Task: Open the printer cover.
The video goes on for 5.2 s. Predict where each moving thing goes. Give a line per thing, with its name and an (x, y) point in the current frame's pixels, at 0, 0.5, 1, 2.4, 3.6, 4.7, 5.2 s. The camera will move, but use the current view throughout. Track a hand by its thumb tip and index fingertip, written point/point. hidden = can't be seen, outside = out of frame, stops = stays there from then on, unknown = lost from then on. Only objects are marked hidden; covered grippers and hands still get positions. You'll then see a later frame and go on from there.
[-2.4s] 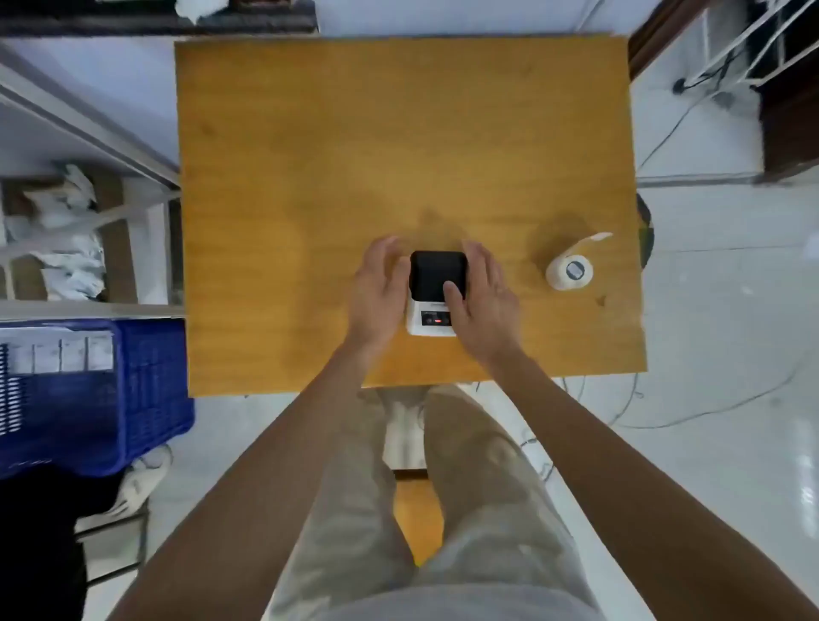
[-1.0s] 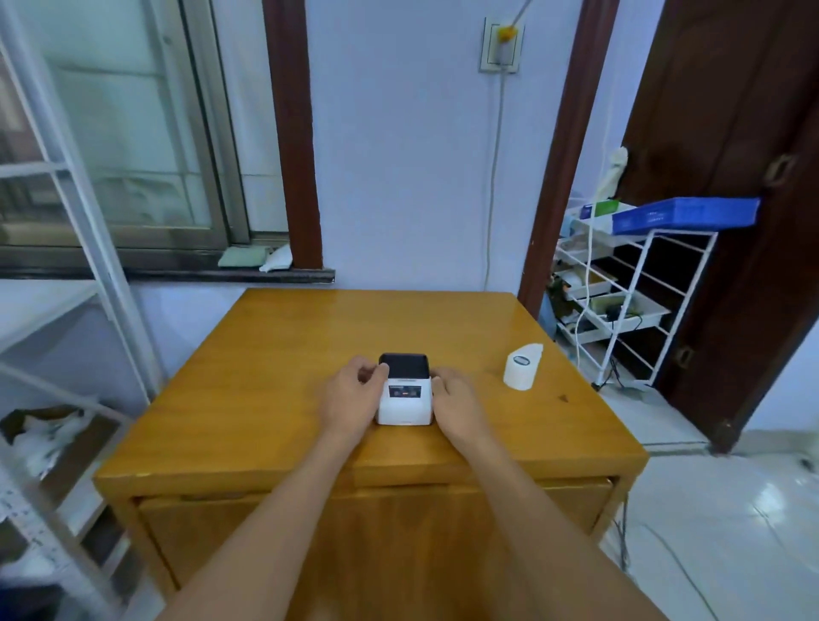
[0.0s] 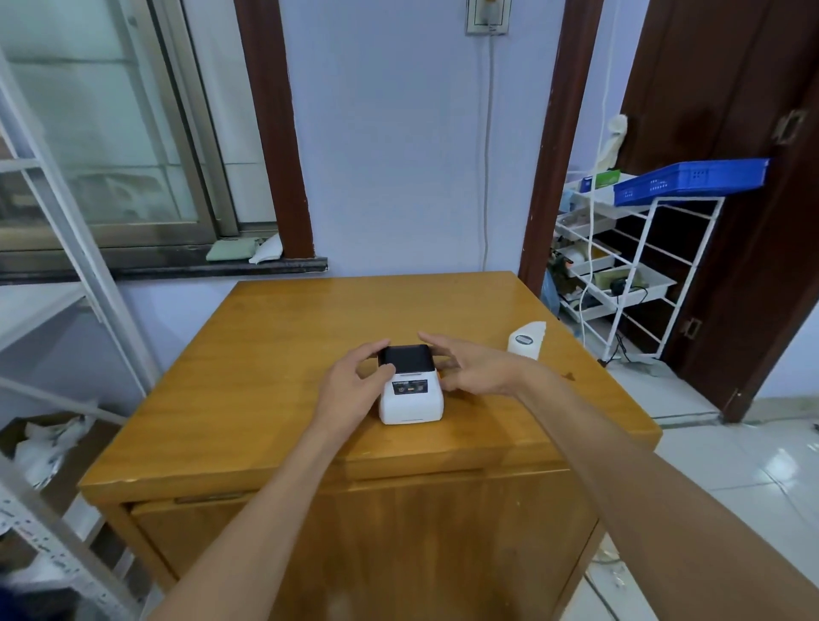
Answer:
left hand: (391, 364)/(391, 338) (395, 369)/(399, 340) (398, 367)/(399, 339) (399, 368)/(394, 337) (403, 370)/(396, 336) (404, 374)/(383, 326) (403, 373)/(380, 326)
right hand: (438, 389)/(421, 335) (435, 387)/(419, 340) (439, 390)/(414, 345) (437, 386)/(410, 339) (423, 365)/(425, 342) (420, 320)/(420, 335) (417, 308)/(424, 339)

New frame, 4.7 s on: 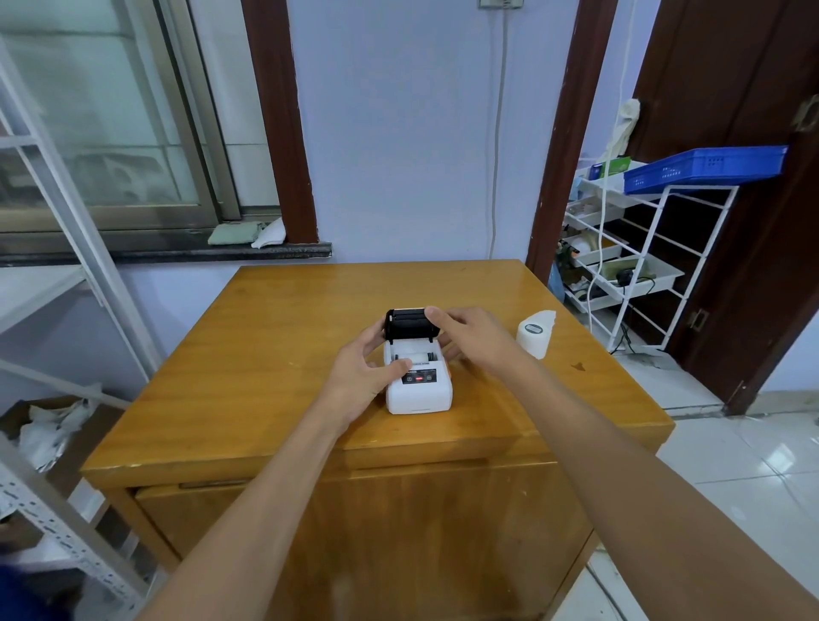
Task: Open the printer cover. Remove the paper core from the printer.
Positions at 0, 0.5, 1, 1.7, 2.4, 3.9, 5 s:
thin white paper core: (412, 357) (412, 357) (412, 357) (412, 357) (411, 356) (410, 349) (456, 343)
left hand: (411, 362)/(390, 313) (410, 361)/(387, 313) (413, 362)/(384, 308) (406, 357)/(400, 337) (381, 357)/(403, 356) (381, 357)/(400, 355) (386, 352)/(403, 360)
right hand: (428, 307)/(427, 323) (425, 295)/(431, 327) (425, 290)/(433, 334) (444, 332)/(430, 341) (420, 354)/(414, 356) (418, 343)/(417, 344) (453, 354)/(465, 347)

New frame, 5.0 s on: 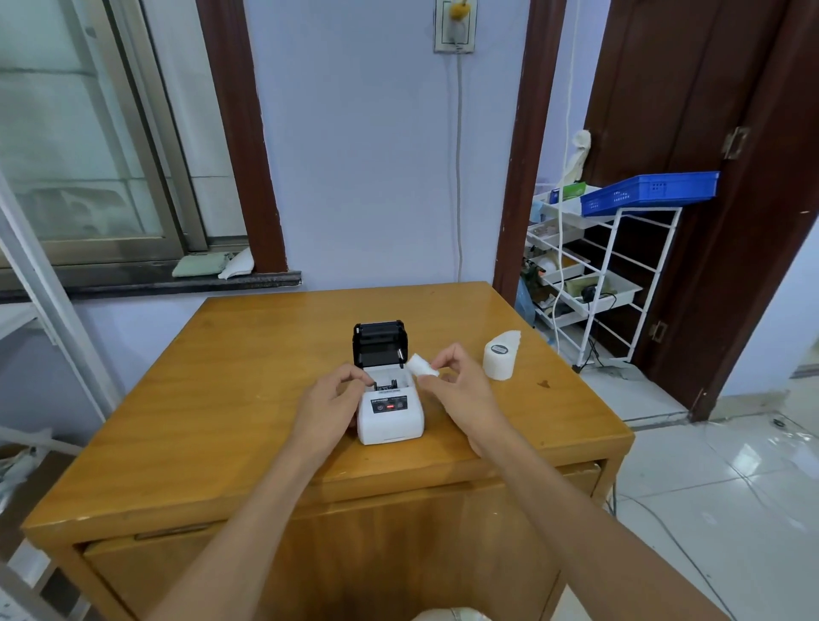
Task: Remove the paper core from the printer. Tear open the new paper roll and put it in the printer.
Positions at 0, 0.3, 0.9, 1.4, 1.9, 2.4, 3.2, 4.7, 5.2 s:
thin white paper core: (421, 368) (429, 382) (441, 365) stops
full white label paper roll: (499, 360) (499, 360) (499, 360) (499, 360) (499, 360) (500, 358) (424, 404) (326, 445) (335, 427)
left hand: (354, 380)/(372, 387) (356, 381)/(373, 389) (382, 377)/(378, 380) (391, 388)/(376, 372) (391, 388)/(377, 371) (391, 387)/(375, 370) (386, 393)/(392, 403) (314, 436)/(321, 426) (321, 413)/(311, 408)
right hand: (421, 378)/(432, 371) (431, 387)/(420, 372) (436, 368)/(447, 361) (432, 370)/(450, 358) (491, 352)/(524, 333) (487, 363)/(504, 350) (403, 419)/(424, 395) (415, 459)/(412, 470) (405, 488)/(407, 501)

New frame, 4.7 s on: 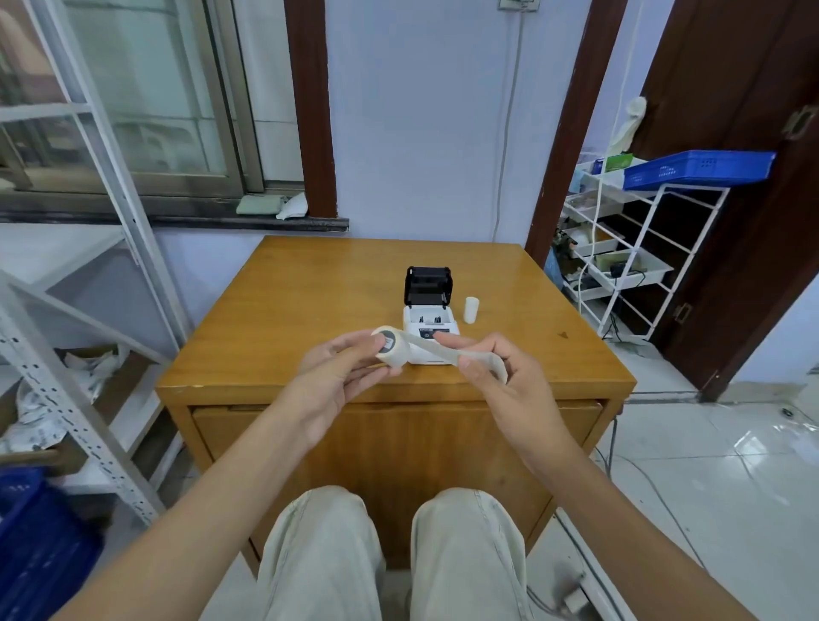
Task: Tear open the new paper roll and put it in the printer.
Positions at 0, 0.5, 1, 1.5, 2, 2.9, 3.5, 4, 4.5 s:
full white label paper roll: (390, 346) (397, 334) (415, 316) (439, 340) (451, 372) (417, 345) (427, 355) (447, 343) (460, 316)
left hand: (384, 336)/(382, 336) (388, 322)/(374, 322) (410, 310)/(420, 318) (433, 335)/(440, 339) (448, 361)/(459, 367) (418, 334)/(417, 341) (431, 338)/(440, 338) (438, 340)/(447, 348) (415, 314)/(425, 329)
right hand: (460, 359)/(456, 368) (450, 379)/(450, 389) (451, 359)/(455, 311) (434, 358)/(441, 329) (453, 387)/(447, 365) (391, 410)/(424, 326) (405, 375)/(410, 331) (429, 365)/(432, 332) (450, 327)/(450, 306)

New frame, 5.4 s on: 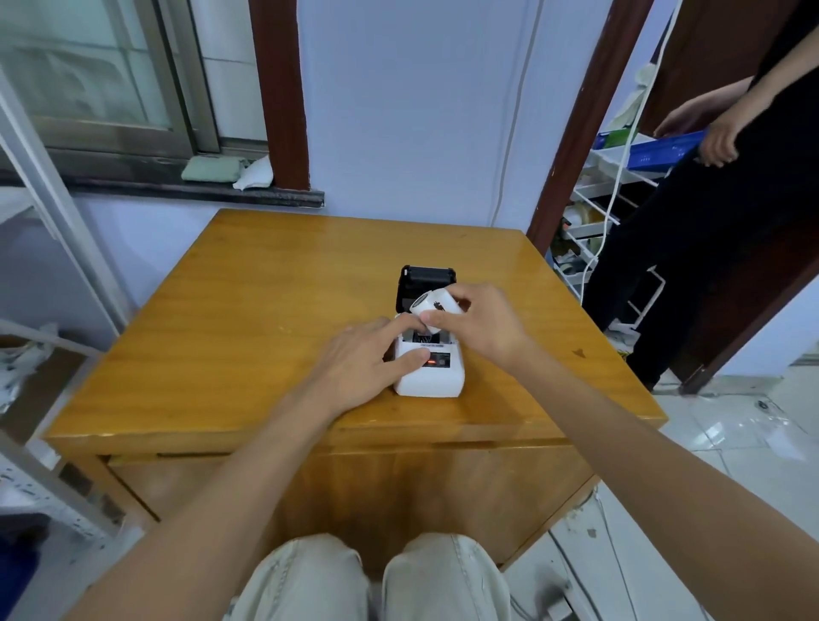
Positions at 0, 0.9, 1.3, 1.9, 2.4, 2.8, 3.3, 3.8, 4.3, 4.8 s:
full white label paper roll: (435, 307) (438, 312) (435, 324) (430, 327) (426, 323) (430, 322) (427, 325) stops
left hand: (425, 346)/(424, 328) (422, 343)/(426, 330) (424, 344)/(408, 339) (428, 346)/(411, 338) (427, 346)/(408, 336) (426, 349)/(397, 317) (425, 344)/(404, 311) (391, 317)/(400, 306) (418, 338)/(416, 298) (422, 349)/(383, 305)
right hand: (424, 313)/(427, 311) (431, 319)/(432, 313) (425, 324)/(417, 307) (431, 321)/(435, 321) (424, 324)/(425, 313) (425, 327)/(424, 314) (426, 315)/(434, 327) (442, 346)/(428, 338) (448, 376)/(429, 352) (462, 287)/(450, 252)

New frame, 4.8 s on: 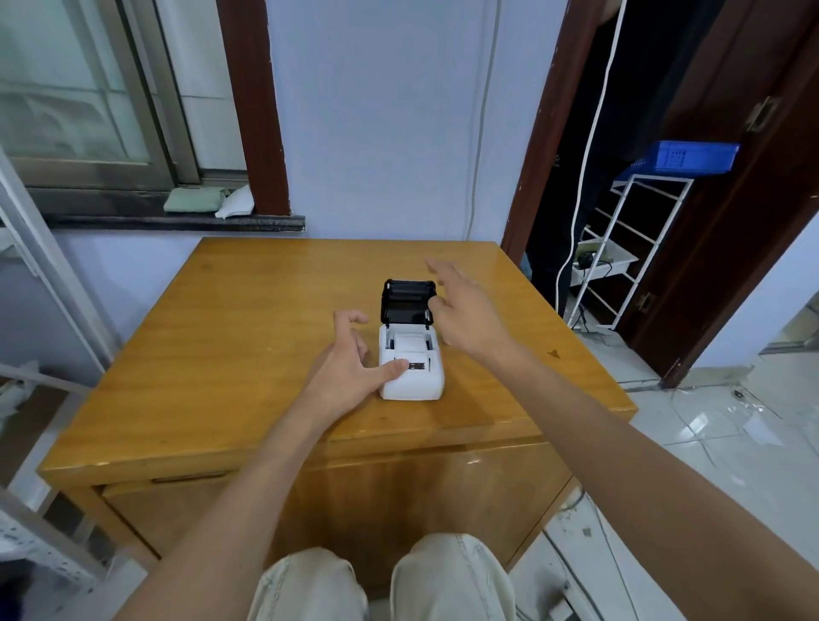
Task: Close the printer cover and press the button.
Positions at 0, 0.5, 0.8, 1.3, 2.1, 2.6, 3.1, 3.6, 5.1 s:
left hand: (406, 359)/(366, 320) (406, 358)/(363, 303) (404, 356)/(367, 308) (400, 355)/(372, 316) (420, 374)/(382, 320) (402, 353)/(382, 320) (399, 354)/(385, 323) (410, 358)/(382, 327) (403, 360)/(393, 338)
right hand: (439, 299)/(427, 267) (425, 317)/(416, 319) (418, 334)/(416, 337) (412, 337)/(404, 321) (408, 337)/(401, 315) (410, 341)/(393, 312) (447, 331)/(447, 317) (431, 350)/(426, 353) (432, 358)/(439, 341)

